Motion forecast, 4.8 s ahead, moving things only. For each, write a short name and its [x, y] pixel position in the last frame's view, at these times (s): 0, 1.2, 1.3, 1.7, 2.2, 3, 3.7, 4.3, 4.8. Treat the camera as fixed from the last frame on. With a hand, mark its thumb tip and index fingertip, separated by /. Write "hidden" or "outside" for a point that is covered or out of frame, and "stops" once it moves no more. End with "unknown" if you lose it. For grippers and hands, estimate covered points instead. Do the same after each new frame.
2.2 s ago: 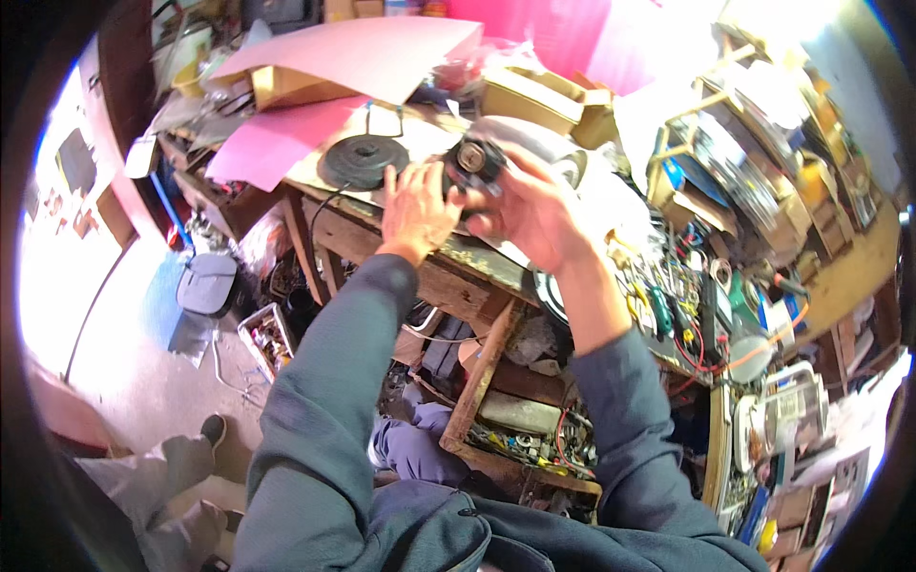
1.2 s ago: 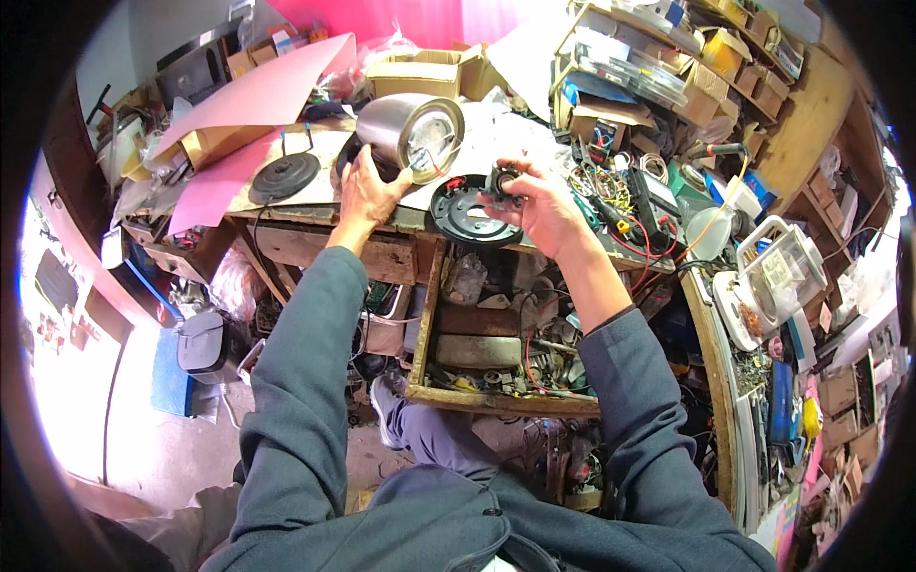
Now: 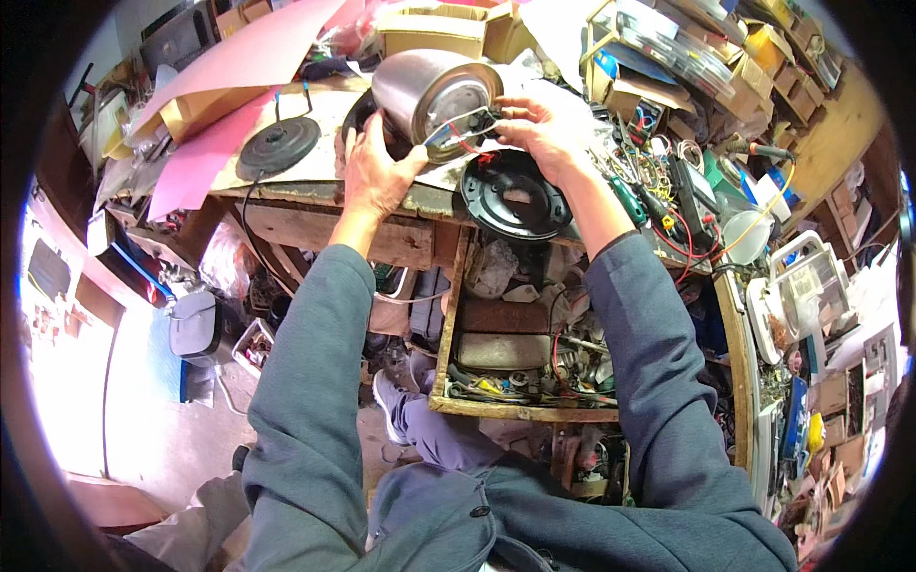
small black kettle thermostat coupler: [485, 120] [466, 116] [469, 116] [466, 118] [459, 123] [454, 123] stops
left hand: [424, 148]/[380, 105] [423, 152]/[377, 109] [425, 152]/[377, 109] [424, 152]/[379, 107] [448, 145]/[372, 103] [447, 140]/[372, 92] [446, 141]/[370, 92] stops
right hand: [495, 124]/[494, 102] [472, 120]/[477, 95] [473, 119]/[479, 97] [474, 119]/[493, 92] [465, 123]/[491, 75] [527, 93]/[525, 90] [515, 157]/[514, 154] [505, 148]/[510, 144] [469, 119]/[472, 123]

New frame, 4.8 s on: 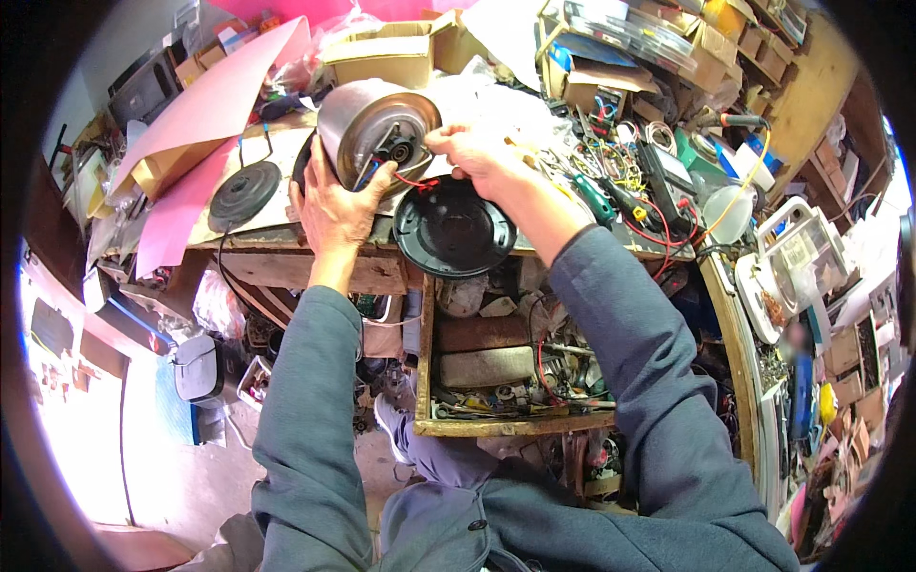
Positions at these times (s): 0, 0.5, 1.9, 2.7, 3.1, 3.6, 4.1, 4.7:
right hand: [422, 140]/[426, 143] [418, 141]/[420, 143] [424, 143]/[427, 150] [421, 142]/[426, 146] [421, 138]/[426, 144] [424, 132]/[430, 148] [432, 134]/[434, 144] [520, 167]/[525, 166]

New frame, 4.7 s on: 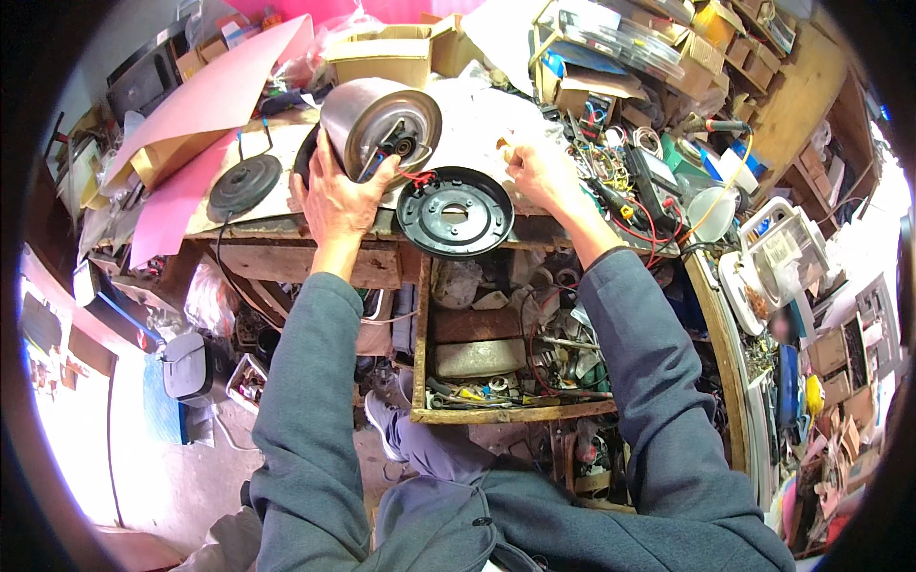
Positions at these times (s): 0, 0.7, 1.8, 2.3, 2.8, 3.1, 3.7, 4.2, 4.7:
screwdriver: hidden [442, 148] [424, 141] stops
right hand: [511, 167]/[516, 166] [449, 154]/[457, 151] [432, 143]/[439, 142] [429, 142]/[435, 142] [437, 143]/[438, 132] [442, 136]/[440, 123] [443, 134]/[440, 124] [444, 134]/[442, 129] [440, 152]/[444, 142]

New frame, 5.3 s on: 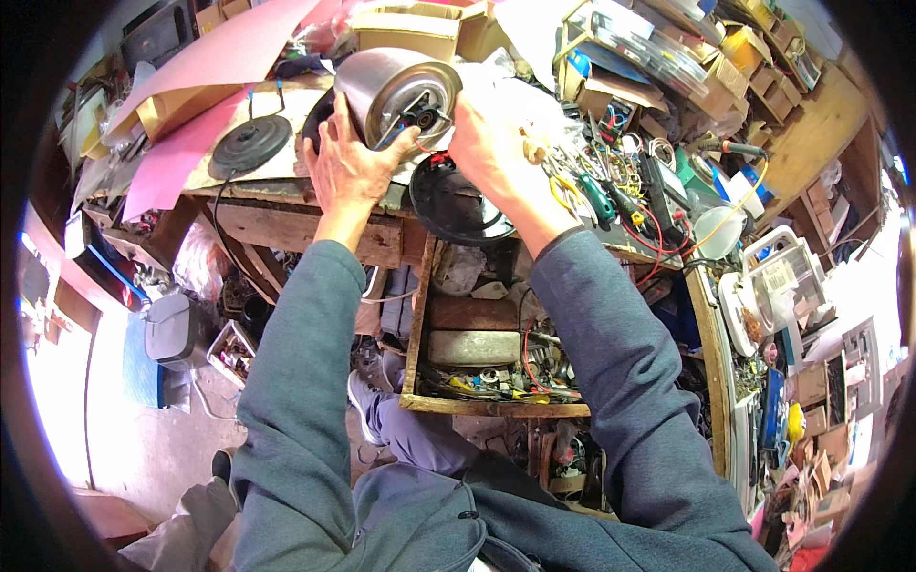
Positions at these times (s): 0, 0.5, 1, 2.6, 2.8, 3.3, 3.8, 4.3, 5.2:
right hand: [465, 123]/[466, 119] [460, 132]/[459, 122] [461, 130]/[461, 123] [449, 115]/[446, 112] [454, 116]/[448, 108] [442, 122]/[439, 116] [454, 121]/[454, 117] [452, 119]/[458, 118] [460, 124]/[458, 116]

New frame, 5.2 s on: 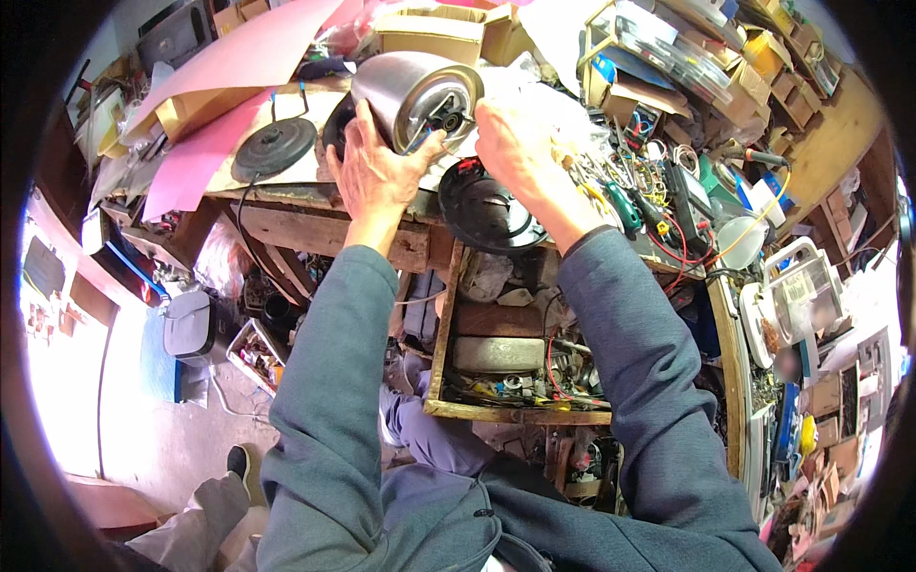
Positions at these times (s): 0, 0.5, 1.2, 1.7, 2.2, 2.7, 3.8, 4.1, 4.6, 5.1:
small black kettle thermostat coupler: [449, 122] [445, 121] [447, 116] [451, 114] [459, 109] stops
left hand: [443, 139]/[359, 98] [440, 141]/[353, 100] [419, 148]/[362, 105] [414, 146]/[368, 112] [426, 160]/[379, 110] [415, 160]/[387, 130] [415, 164]/[395, 142] stops
right hand: [487, 131]/[485, 123] [472, 128]/[470, 119] [559, 162]/[555, 156] [524, 155]/[535, 153] [447, 132]/[450, 143] [466, 114]/[466, 124] [451, 121]/[449, 128] [451, 121]/[453, 128] [445, 122]/[445, 127] [461, 124]/[467, 120]

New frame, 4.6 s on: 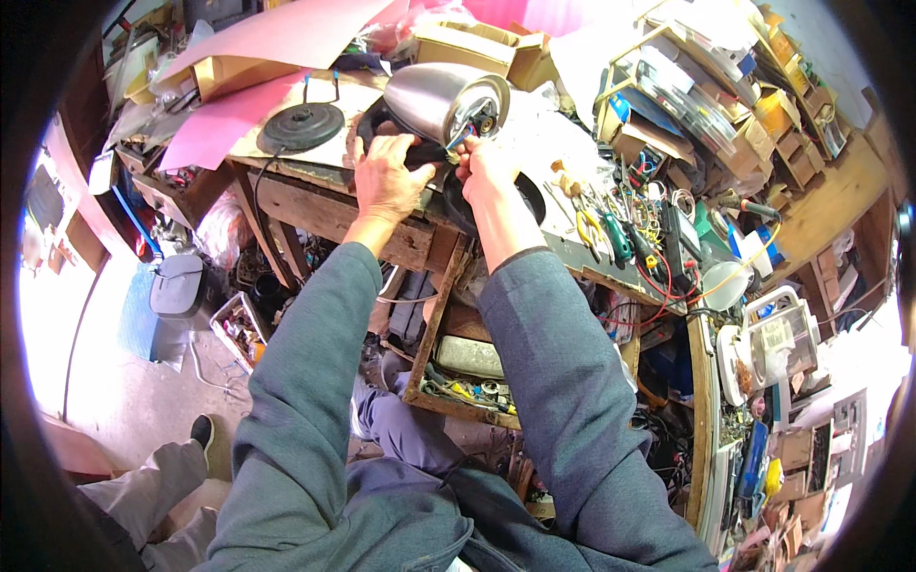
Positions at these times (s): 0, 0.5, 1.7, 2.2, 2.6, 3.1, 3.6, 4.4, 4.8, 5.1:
right hand: [466, 134]/[465, 138] [481, 138]/[487, 135] [501, 157]/[513, 154] [500, 141]/[505, 143] [499, 144]/[505, 148] [503, 147]/[508, 154] [501, 154]/[504, 148] [495, 145]/[504, 150] [500, 141]/[504, 139] [501, 133]/[505, 130]

